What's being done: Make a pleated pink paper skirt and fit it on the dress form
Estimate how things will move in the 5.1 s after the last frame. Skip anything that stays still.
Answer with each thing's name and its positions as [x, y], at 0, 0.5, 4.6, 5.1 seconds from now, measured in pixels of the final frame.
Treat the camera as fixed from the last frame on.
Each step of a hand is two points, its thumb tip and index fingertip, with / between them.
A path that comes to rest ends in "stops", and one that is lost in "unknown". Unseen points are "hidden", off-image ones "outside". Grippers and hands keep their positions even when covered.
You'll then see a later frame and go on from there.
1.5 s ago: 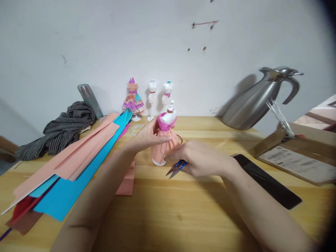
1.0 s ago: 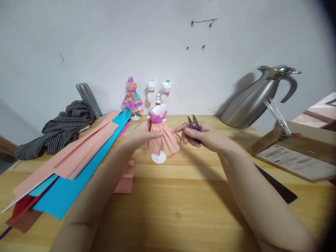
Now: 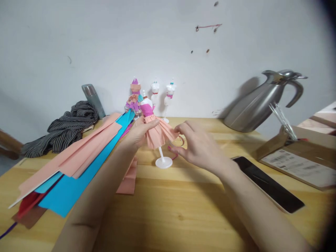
small dress form with pink pleated skirt: [154, 129] [158, 131] [179, 136] [178, 135]
left hand: [162, 120]/[161, 118] [161, 116]/[162, 117] [176, 152]/[171, 157] [168, 150]/[168, 159]
right hand: [176, 142]/[177, 135] [182, 136]/[174, 139] unknown

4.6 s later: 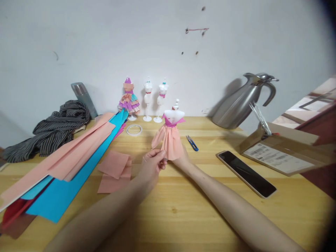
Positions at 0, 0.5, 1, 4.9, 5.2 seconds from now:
left hand: [169, 150]/[164, 154] [162, 148]/[161, 156] [159, 146]/[158, 156] [164, 129]/[160, 135] [163, 129]/[154, 140]

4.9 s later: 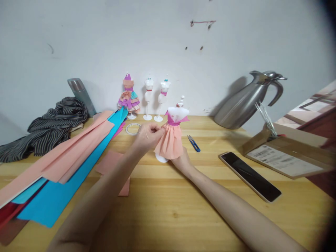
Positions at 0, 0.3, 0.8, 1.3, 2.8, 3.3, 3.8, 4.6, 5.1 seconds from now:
small dress form with pink pleated skirt: [172, 133] [172, 133] [172, 134] [170, 134] [161, 139] [166, 160] stops
white tape roll: [133, 129] [133, 129] [133, 129] [133, 129] [133, 129] [132, 128] [163, 117] [179, 121] [179, 121]
left hand: [165, 129]/[161, 136] [165, 129]/[155, 141] [159, 143]/[155, 147] [128, 150]/[129, 145] unknown
right hand: [164, 146]/[164, 143] [165, 148]/[164, 147] [162, 148]/[162, 143] [161, 152]/[160, 145] [170, 159]/[163, 160] [193, 166]/[196, 170] [188, 150]/[186, 154] [184, 131]/[177, 132] [182, 130]/[175, 132]

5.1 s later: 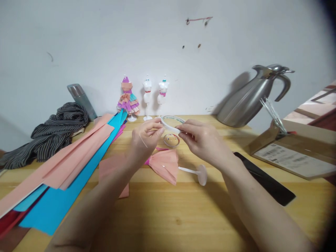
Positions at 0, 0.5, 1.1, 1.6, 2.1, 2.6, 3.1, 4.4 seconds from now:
blue thread snips: [196, 146] [196, 146] [196, 146] [196, 146] [196, 146] [196, 146] [196, 146] [192, 138]
white tape roll: [173, 125] [173, 127] [171, 137] [168, 135] [168, 133] [172, 129] [175, 127] [166, 121]
left hand: [162, 129]/[165, 128] [161, 129]/[160, 133] [163, 128]/[157, 132] [160, 124]/[153, 129] [155, 124]/[150, 128] [154, 122]/[150, 127] [154, 122]/[152, 126] [154, 119]/[148, 125]
right hand: [181, 132]/[174, 134] [179, 134]/[172, 133] [180, 139]/[171, 127] [197, 132]/[190, 126] [186, 130]/[176, 136] [187, 127]/[179, 131] [186, 125]/[181, 128] [189, 141]/[191, 140]

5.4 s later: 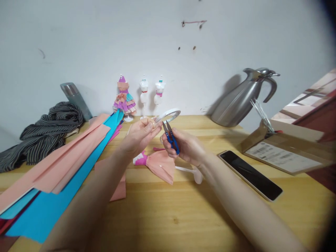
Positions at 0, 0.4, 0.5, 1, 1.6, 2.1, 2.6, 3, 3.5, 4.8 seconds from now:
blue thread snips: [171, 137] [173, 135] [173, 135] [175, 132] [176, 131] [175, 133] [177, 131] [187, 143] [190, 145] [190, 145]
white tape roll: [169, 116] [172, 118] [172, 118] [174, 119] [172, 120] [172, 120] [155, 124] [155, 125] [167, 133] hidden
left hand: [159, 125]/[153, 128] [161, 125]/[158, 128] [161, 124]/[157, 128] [161, 125]/[158, 129] [161, 126]/[157, 129] [161, 129]/[158, 132] [149, 121]/[146, 125] [145, 122]/[141, 126] [148, 131]/[144, 134] [150, 131]/[148, 136]
right hand: [168, 127]/[165, 139] [170, 124]/[166, 136] [171, 123]/[166, 135] [173, 120]/[169, 132] [172, 121]/[170, 132] [169, 126]/[170, 134] [174, 127]/[175, 135] [184, 142]/[190, 145] [179, 140]/[168, 125] [166, 146]/[162, 131]

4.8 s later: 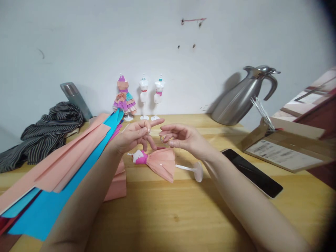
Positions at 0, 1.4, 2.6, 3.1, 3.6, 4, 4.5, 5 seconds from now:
small dress form with pink pleated skirt: [161, 162] [161, 162] [161, 162] [161, 162] [161, 162] [161, 162] [161, 162] [154, 154]
thin strip of tape: [148, 129] [149, 127] [164, 162] [169, 133] [181, 143] [211, 195] [203, 192] [178, 164]
left hand: [151, 129]/[149, 135] [151, 129]/[148, 134] [154, 152]/[150, 155] [158, 129]/[153, 135] [151, 124]/[152, 127] [140, 156]/[147, 150] [138, 172]/[151, 149] [136, 166]/[145, 145]
right hand: [167, 144]/[162, 130] [166, 136]/[166, 136] [170, 168]/[175, 175] [179, 136]/[183, 143] [183, 142]/[188, 151] [214, 179]/[213, 184] [204, 181]/[206, 186] [188, 158]/[188, 162]

